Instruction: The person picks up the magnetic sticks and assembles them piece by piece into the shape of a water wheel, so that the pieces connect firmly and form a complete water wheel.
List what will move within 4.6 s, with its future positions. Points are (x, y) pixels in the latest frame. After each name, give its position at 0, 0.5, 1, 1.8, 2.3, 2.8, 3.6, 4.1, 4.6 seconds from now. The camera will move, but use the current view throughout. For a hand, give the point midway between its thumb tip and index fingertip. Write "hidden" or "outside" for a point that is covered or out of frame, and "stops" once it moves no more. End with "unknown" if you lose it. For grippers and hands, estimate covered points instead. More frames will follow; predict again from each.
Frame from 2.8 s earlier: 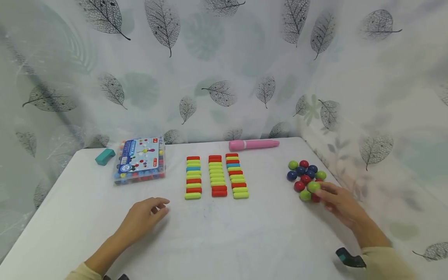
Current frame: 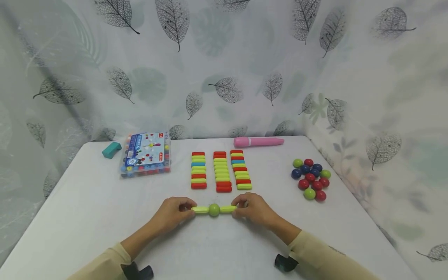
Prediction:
green magnetic ball: (214, 210) (214, 216) (212, 221) stops
yellow magnetic stick: (200, 210) (200, 213) (200, 213) (201, 212) (202, 213) (202, 213) (200, 216) (201, 228) (203, 236)
yellow magnetic stick: (228, 209) (228, 219) (225, 229) (226, 227) (225, 233) (225, 232) (227, 228) (228, 217) (225, 212)
yellow magnetic stick: (244, 187) (244, 186) (243, 189) (225, 212) (226, 218) (226, 217) (224, 213) (217, 209) (210, 209)
red magnetic stick: (224, 190) (224, 190) (224, 190) (224, 190) (223, 190) (220, 204) (214, 207) (205, 211) (201, 216)
left hand: (197, 211) (199, 215) (199, 212) (200, 211) (201, 211) (201, 211) (198, 216) (198, 232) (200, 217)
right hand: (235, 211) (249, 189) (249, 193) (236, 192) (229, 193) (224, 202) (249, 183) (279, 185) (247, 185)

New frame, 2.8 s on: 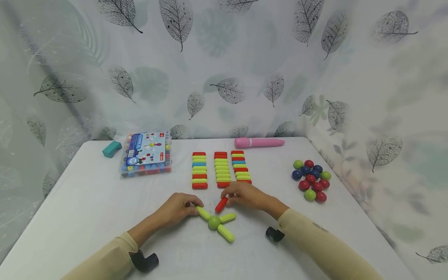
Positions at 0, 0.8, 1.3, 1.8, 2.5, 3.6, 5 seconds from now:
green magnetic ball: (214, 222) (214, 223) (215, 223) (216, 223) (215, 215) (215, 211) (215, 212)
yellow magnetic stick: (204, 213) (201, 216) (202, 228) (205, 236) (215, 232) (223, 224) (225, 224)
yellow magnetic stick: (226, 233) (228, 229) (229, 218) (226, 212) (215, 202) (207, 202) (205, 203)
yellow magnetic stick: (227, 218) (226, 214) (218, 209) (211, 210) (202, 210) (202, 213) (202, 216)
red magnetic stick: (221, 205) (215, 207) (207, 211) (202, 217) (201, 221) (205, 224) (208, 227)
red magnetic stick: (244, 182) (244, 182) (244, 182) (244, 182) (235, 203) (223, 202) (220, 200)
red magnetic stick: (223, 184) (223, 184) (223, 184) (223, 184) (223, 184) (224, 185) (228, 210)
left hand: (203, 211) (200, 216) (199, 232) (202, 217) (200, 227) (201, 216) (200, 221)
right hand: (225, 202) (250, 184) (280, 186) (248, 185) (239, 203) (231, 189) (234, 212)

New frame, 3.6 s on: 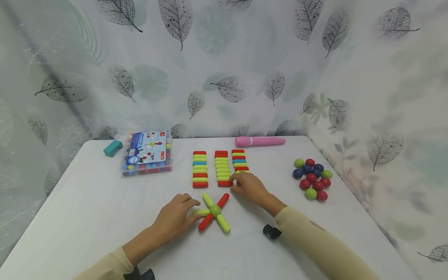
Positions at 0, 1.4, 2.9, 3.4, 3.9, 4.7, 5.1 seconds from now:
red magnetic stick: (225, 184) (228, 209) (229, 209) (229, 209) (229, 214) stops
red magnetic ball: (322, 195) (322, 195) hidden (243, 205) (243, 216) (243, 222) (241, 222)
green magnetic ball: (311, 194) (311, 194) (311, 194) (311, 194) (310, 193) (268, 195) (237, 195)
left hand: (202, 215) (201, 219) (201, 220) (201, 221) (201, 215) (204, 224) (204, 225)
right hand: (232, 187) (235, 211) unknown

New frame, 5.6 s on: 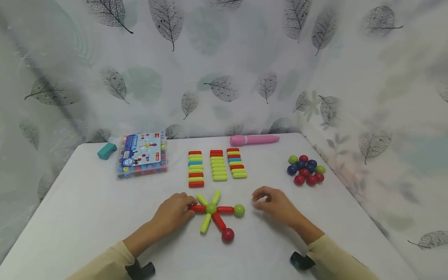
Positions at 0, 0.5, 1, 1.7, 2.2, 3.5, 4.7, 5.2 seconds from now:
yellow magnetic stick: (206, 223) (204, 222) (205, 222) (203, 221) (200, 218) (201, 206) (205, 204) (205, 204)
yellow magnetic stick: (216, 198) (219, 198) (219, 198) (219, 198) (223, 202) (227, 213) (230, 217) (230, 217)
yellow magnetic stick: (202, 200) (205, 198) (205, 198) (205, 198) (210, 196) (223, 199) (230, 201) (230, 201)
red magnetic stick: (198, 208) (198, 206) (198, 205) (198, 205) (201, 201) (213, 195) (219, 195) (219, 195)
red magnetic stick: (225, 210) (226, 212) (226, 212) (226, 212) (223, 217) (215, 222) stops
red magnetic stick: (218, 222) (217, 223) (217, 223) (217, 223) (211, 224) (203, 217) (206, 215) (206, 215)
red magnetic ball: (227, 235) (223, 237) (223, 237) (223, 237) (211, 241) (190, 223) (193, 220) (193, 221)
green magnetic ball: (239, 210) (239, 215) (239, 215) (239, 215) (236, 226) (216, 240) stops
red magnetic ball: (300, 180) (299, 180) (298, 180) (237, 189) (234, 195) (241, 217) (243, 224) (243, 224)
left hand: (197, 212) (195, 209) (202, 228) (203, 228) (196, 226) (199, 225) (202, 221) (202, 222)

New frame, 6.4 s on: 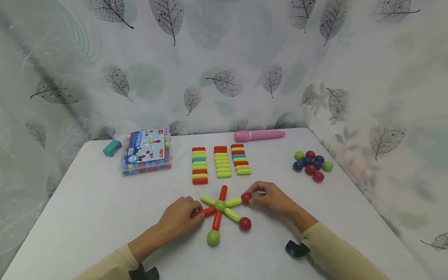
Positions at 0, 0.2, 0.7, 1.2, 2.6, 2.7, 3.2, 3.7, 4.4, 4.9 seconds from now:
yellow magnetic stick: (208, 201) (210, 199) (212, 197) (215, 196) (215, 196) (215, 196) (215, 196) (215, 196) (221, 194) (221, 195)
yellow magnetic stick: (232, 215) (231, 217) (229, 219) (229, 220) (229, 220) (229, 220) (229, 220) (229, 220) (220, 222) (220, 223)
yellow magnetic stick: (234, 202) (235, 205) (234, 208) (236, 210) (236, 210) (236, 210) (236, 210) (236, 210) (232, 217) (232, 218)
red magnetic stick: (223, 193) (226, 194) (227, 195) (229, 197) (232, 197) (232, 197) (232, 197) (232, 197) (235, 205) (235, 206)
red magnetic stick: (217, 221) (215, 220) (212, 219) (212, 218) (212, 218) (212, 218) (212, 218) (212, 218) (208, 212) (207, 213)
red magnetic stick: (209, 211) (208, 209) (206, 207) (207, 207) (208, 205) (208, 205) (208, 205) (208, 205) (210, 199) (210, 200)
red magnetic ball: hidden hidden (193, 207) (193, 206) (195, 203) (195, 203) (194, 203) (194, 203) (200, 191) (199, 192)
green magnetic ball: (214, 238) (208, 236) (203, 233) (203, 231) (202, 229) (202, 229) (202, 229) (201, 229) (194, 216) (193, 216)
red magnetic ball: (245, 224) (242, 229) (238, 232) (237, 235) (237, 235) (237, 235) (237, 235) (237, 235) (219, 239) (219, 241)
red magnetic ball: (246, 198) (248, 204) (248, 208) (250, 212) (250, 212) (250, 212) (250, 212) (250, 212) (245, 228) (244, 229)
red magnetic ball: (318, 177) (318, 177) (318, 177) (318, 177) (277, 180) (274, 181) (241, 188) (242, 190) (249, 203) (248, 204)
right hand: (249, 198) (252, 202) (245, 194) (232, 193) unknown

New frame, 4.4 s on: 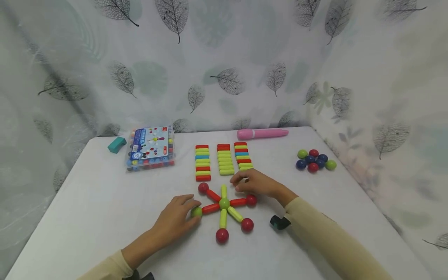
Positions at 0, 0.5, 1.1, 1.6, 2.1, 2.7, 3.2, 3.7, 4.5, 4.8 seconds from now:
green magnetic ball: (330, 165) (330, 165) (330, 165) (330, 165) (330, 165) (330, 165) (330, 166) (328, 157) (228, 178) (229, 180)
left hand: (202, 213) (205, 214) (206, 215) (206, 215) (205, 215) (205, 215) (208, 212) (210, 208) (208, 213) (208, 213)
right hand: (234, 187) (224, 190) (226, 191) (227, 189) (225, 188) (287, 151) (334, 159) (327, 154) (229, 178) (231, 180)

